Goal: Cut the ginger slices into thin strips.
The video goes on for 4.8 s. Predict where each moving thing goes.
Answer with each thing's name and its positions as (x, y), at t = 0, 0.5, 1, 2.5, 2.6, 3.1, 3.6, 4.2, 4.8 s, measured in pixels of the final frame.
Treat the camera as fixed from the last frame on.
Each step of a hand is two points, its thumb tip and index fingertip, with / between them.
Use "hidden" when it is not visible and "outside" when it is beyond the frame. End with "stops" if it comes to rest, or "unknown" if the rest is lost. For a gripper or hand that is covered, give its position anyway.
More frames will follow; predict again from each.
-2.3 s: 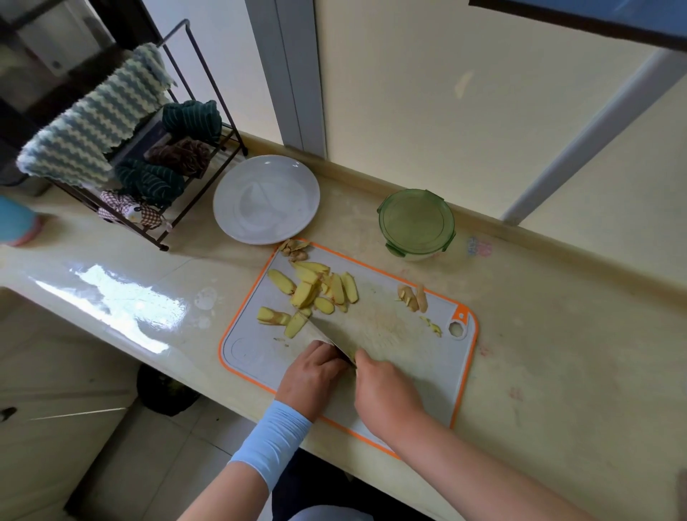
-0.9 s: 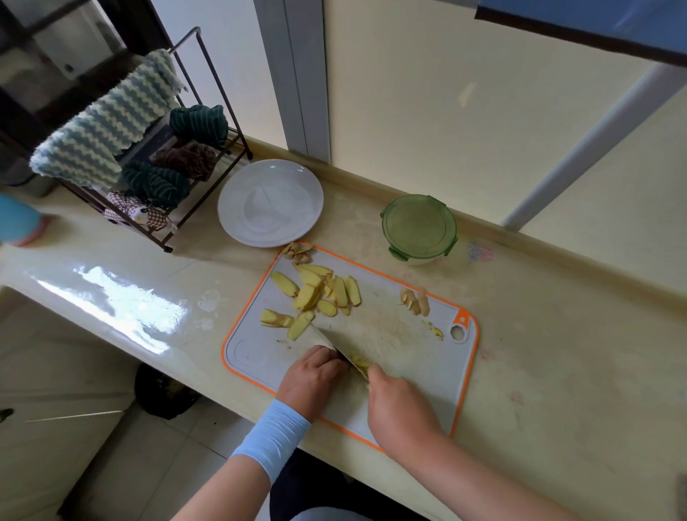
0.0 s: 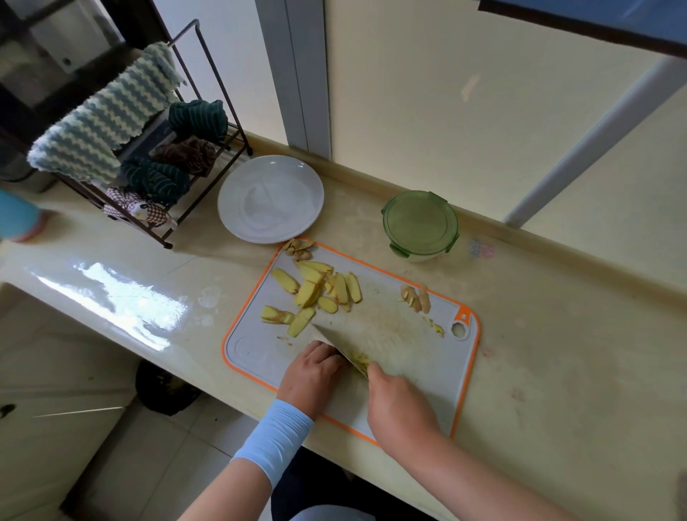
left hand: (340, 359)/(346, 358) (339, 359)/(344, 359) (335, 359)/(342, 361) (329, 382)/(339, 370) (330, 379)/(339, 370) (329, 379)/(340, 368) (331, 381)/(338, 370) (333, 378)/(339, 370) (333, 375)/(338, 371)
right hand: (384, 387)/(370, 366) (383, 388)/(368, 361) (381, 389)/(368, 365) (378, 388)/(368, 365) (373, 383)/(363, 366) (379, 390)/(370, 372) (375, 386)/(368, 362) (369, 382)/(363, 370) (367, 378)/(362, 371)

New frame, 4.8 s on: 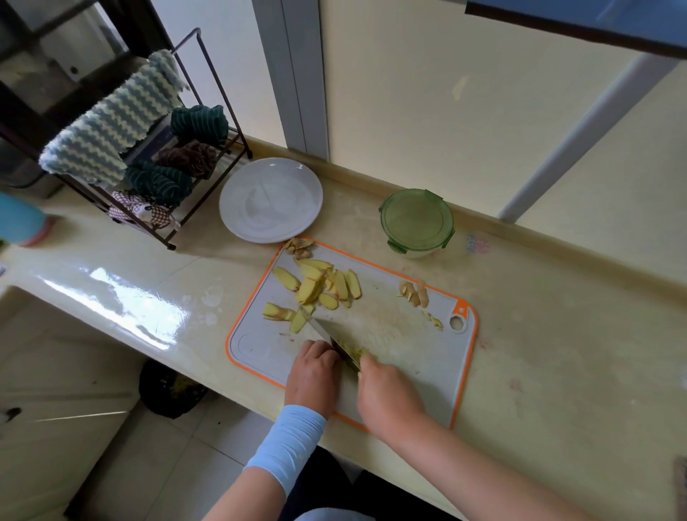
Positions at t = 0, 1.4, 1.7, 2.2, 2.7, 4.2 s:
cleaver with black handle: (339, 346) (377, 326) (336, 363) (398, 337) (425, 323) (453, 283)
bunch of thin ginger strips: (360, 353) (376, 352) (376, 352) hidden hidden hidden
left hand: (335, 369)/(340, 365) (332, 344)/(334, 342) (278, 351)/(289, 341) (317, 349)/(327, 342) (330, 341)/(338, 332) (380, 342)/(430, 307)
right hand: (368, 371)/(363, 364) (396, 348)/(407, 356) (362, 381)/(371, 388) (424, 364)/(433, 372) (453, 344)/(457, 336) (463, 309)/(452, 314)

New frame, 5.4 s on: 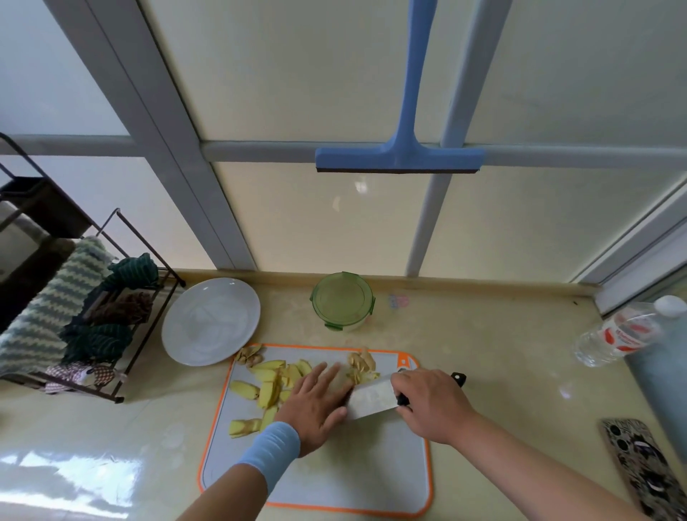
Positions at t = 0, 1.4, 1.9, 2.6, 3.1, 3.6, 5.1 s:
cleaver with black handle: (382, 396) (360, 449) stops
ginger slice with brown skin: (368, 360) (368, 360) (368, 360) (366, 346) hidden hidden (353, 357)
left hand: (347, 406)/(352, 379) (350, 358)/(360, 348) (344, 366)/(349, 348) (343, 358)/(343, 333) (304, 369)/(305, 370) (306, 374)/(306, 376) (280, 399)/(282, 379)
right hand: (406, 409)/(407, 399) (374, 358)/(367, 337) (380, 353)/(380, 352) (362, 350)/(369, 350) (327, 377)/(327, 369) (355, 381)/(353, 383) (305, 381)/(307, 360)

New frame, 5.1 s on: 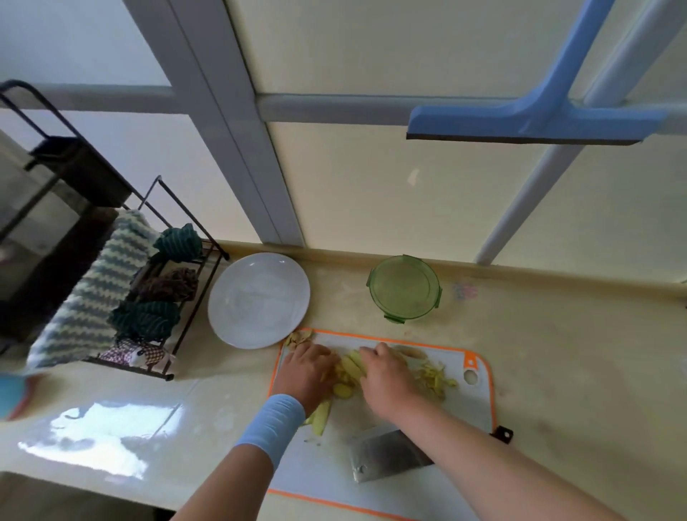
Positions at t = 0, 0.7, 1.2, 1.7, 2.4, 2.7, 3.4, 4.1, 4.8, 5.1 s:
cleaver with black handle: (406, 451) (403, 447) (412, 426) (421, 371) (426, 378) stops
long ginger slice: hidden hidden hidden hidden (350, 427) (348, 426) (362, 424) (362, 437) (356, 435) (356, 433)
left hand: (334, 394)/(336, 372) (349, 368)/(351, 369) (348, 373)/(352, 372) (360, 396)/(361, 396) (343, 423)/(344, 410) (316, 390)/(322, 376) (354, 451)/(347, 424) (349, 461)/(351, 420) (347, 452)/(347, 445) (319, 392)/(307, 384)
right hand: (361, 376)/(361, 352) (411, 469)/(407, 435) (458, 446)/(442, 438) (458, 409)/(448, 401) (364, 429)/(366, 435) (345, 377)/(345, 356) (369, 416)/(374, 432) (372, 434)/(367, 451) (363, 392)/(361, 388) (333, 383)/(331, 364)

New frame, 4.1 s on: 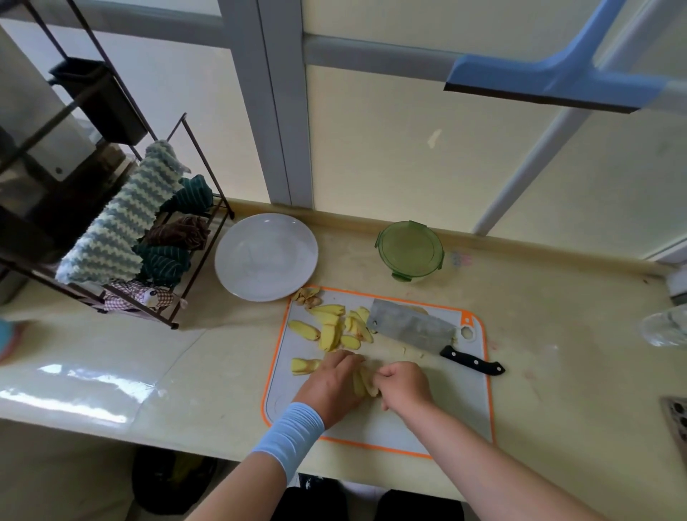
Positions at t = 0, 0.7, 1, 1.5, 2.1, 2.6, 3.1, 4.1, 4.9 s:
small stack of ginger slices: (330, 337) (330, 337) (327, 335) (328, 332) (330, 328) (346, 333) (334, 362) (343, 381) (356, 375)
left hand: (358, 403)/(359, 367) (357, 393)/(356, 389) (330, 340)/(318, 333) (320, 330)/(321, 328) (329, 331)/(333, 323) (349, 341)/(353, 337) (343, 358)/(345, 358) (345, 374)/(346, 373) (354, 378)/(355, 373)
right hand: (380, 378)/(377, 392) (374, 339)/(371, 337) (344, 332)/(341, 316) (329, 328)/(320, 321) (332, 328)/(334, 320) (354, 342)/(361, 335) (380, 366)/(384, 370) (385, 381)/(385, 383) (388, 364)/(390, 368)

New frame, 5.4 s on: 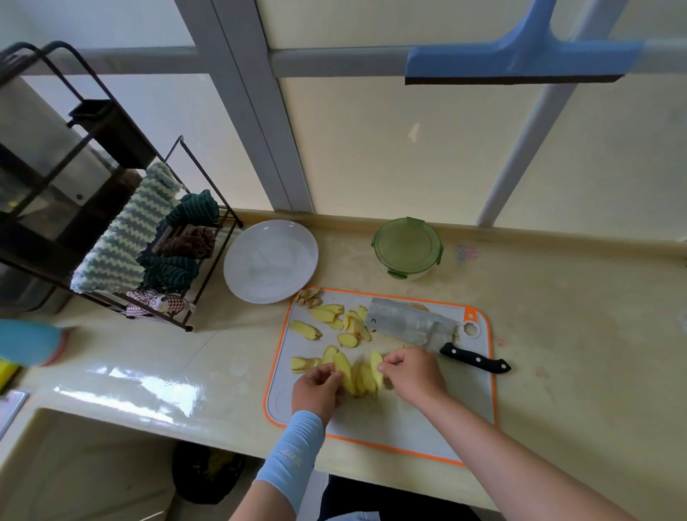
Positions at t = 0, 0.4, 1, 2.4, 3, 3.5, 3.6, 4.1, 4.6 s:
small stack of ginger slices: (345, 373) (363, 374) (373, 379) (378, 385) stops
thin ginger slice: hidden hidden hidden hidden (365, 319) (389, 368) (387, 370) (397, 359) (390, 377)
thin ginger slice: hidden hidden hidden (329, 309) (331, 311) (361, 352) (365, 360) (377, 368) (376, 374)
left hand: (339, 375)/(339, 372) (356, 377)/(357, 374) (358, 390)/(360, 387) (331, 335)/(334, 317) (320, 332)/(326, 317) (355, 353)/(356, 352) (359, 360)/(360, 361) (380, 367)/(376, 356) (375, 368)/(374, 346)
right hand: (376, 367)/(380, 374) (376, 356)/(376, 365) (379, 376)/(385, 378) (359, 328)/(361, 311) (362, 313)/(364, 316) (391, 373)/(393, 375) (387, 376)/(390, 375) (400, 362)/(399, 364) (389, 381)/(400, 379)

